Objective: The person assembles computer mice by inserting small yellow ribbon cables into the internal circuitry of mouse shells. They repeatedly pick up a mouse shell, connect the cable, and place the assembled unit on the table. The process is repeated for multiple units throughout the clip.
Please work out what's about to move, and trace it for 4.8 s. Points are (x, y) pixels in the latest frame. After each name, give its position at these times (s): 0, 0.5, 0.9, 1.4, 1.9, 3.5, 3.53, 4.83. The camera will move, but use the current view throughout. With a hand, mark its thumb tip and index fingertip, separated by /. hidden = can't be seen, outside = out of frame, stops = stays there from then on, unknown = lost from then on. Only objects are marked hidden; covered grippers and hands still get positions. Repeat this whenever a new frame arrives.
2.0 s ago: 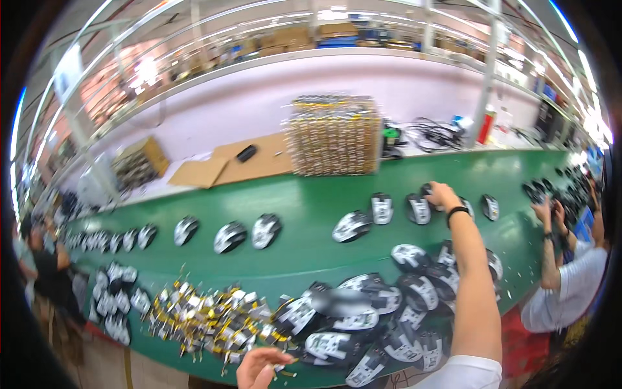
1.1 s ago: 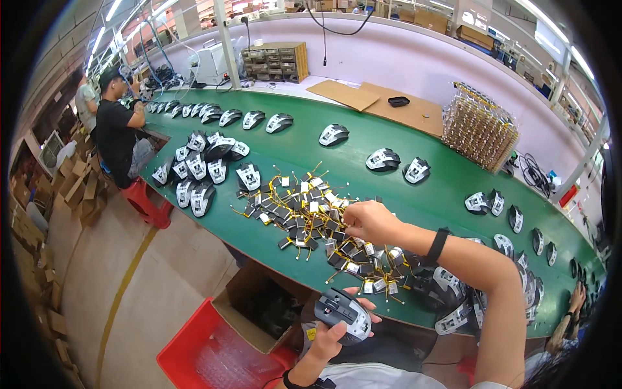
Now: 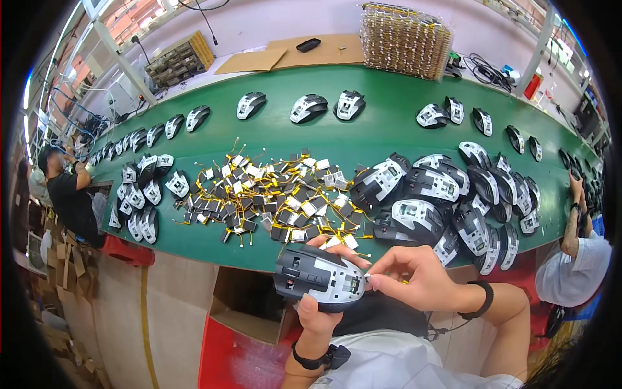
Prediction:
black and white mouse shell: (320, 278) (340, 276) (343, 277) (346, 276) (350, 274) (347, 273) (347, 273) (357, 264)
small battery with yellow tape and wires: (374, 281) (379, 288) hidden hidden hidden (378, 295) (377, 295) (375, 285)
left hand: (303, 296)/(320, 235) (304, 265)/(339, 229) (306, 260)/(346, 231) (309, 254)/(352, 239) (324, 256)/(355, 238) (319, 291)/(339, 229) (317, 293)/(338, 229) (315, 256)/(365, 229)
right hand: (372, 281)/(372, 279) (384, 290)/(388, 283) (389, 301)/(385, 292) (386, 299)/(376, 290) (381, 307)/(380, 297) (382, 292)/(386, 288) (380, 292)/(384, 287) (387, 295)/(390, 283)

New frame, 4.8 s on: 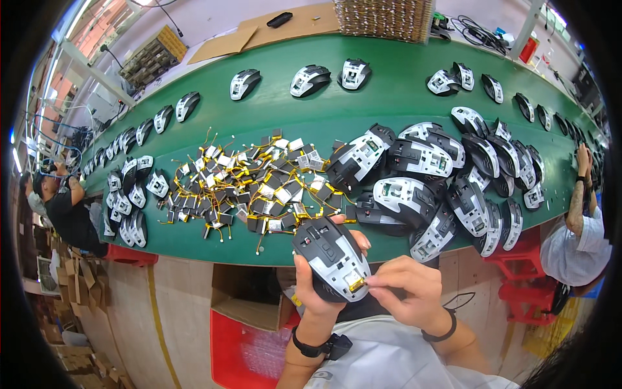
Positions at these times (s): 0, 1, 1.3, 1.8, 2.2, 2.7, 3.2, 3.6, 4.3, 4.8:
small battery with yellow tape and wires: (355, 281) (341, 270) (346, 270) (352, 276) (346, 274) (352, 282) (353, 290) (356, 294) (343, 279) (350, 279)
left hand: (283, 254)/(340, 218) (276, 250)/(321, 222) (279, 250)/(325, 222) (284, 250)/(332, 222) (284, 244)/(334, 220) (280, 257)/(333, 214) (280, 272)/(332, 220) (281, 285)/(335, 223) (279, 247)/(334, 215) (292, 241)/(342, 219)
right hand: (370, 291)/(370, 279) (366, 295)/(350, 284) (368, 288)/(350, 280) (367, 287)/(350, 280) (370, 291)/(353, 282) (366, 291)/(368, 267) (356, 291)/(347, 285) (357, 297)/(344, 281) (363, 288)/(369, 262) (365, 290)/(355, 284)

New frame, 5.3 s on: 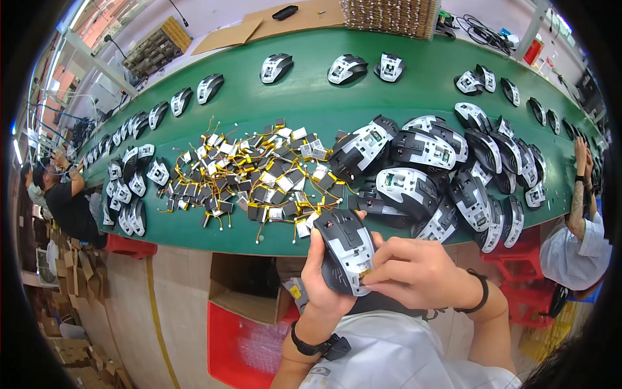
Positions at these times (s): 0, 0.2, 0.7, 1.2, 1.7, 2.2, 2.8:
black and white mouse shell: (344, 251) (340, 249) (323, 244) (324, 236) (323, 233) (389, 198) (526, 108)
small battery with yellow tape and wires: (364, 273) (360, 269) (348, 257) (354, 254) (348, 256) (416, 223) hidden
left hand: (306, 229)/(358, 211) (302, 230)/(353, 211) (284, 231)/(327, 206) (282, 229)/(327, 198) (281, 221)/(334, 191) (351, 196)/(386, 165) (306, 195)/(311, 179)
right hand: (373, 288)/(372, 281) (366, 284)/(368, 275) (366, 285)/(354, 267) (375, 275)/(361, 261) (377, 278)/(368, 266) (424, 224)/(407, 173) (526, 112)/(534, 108)

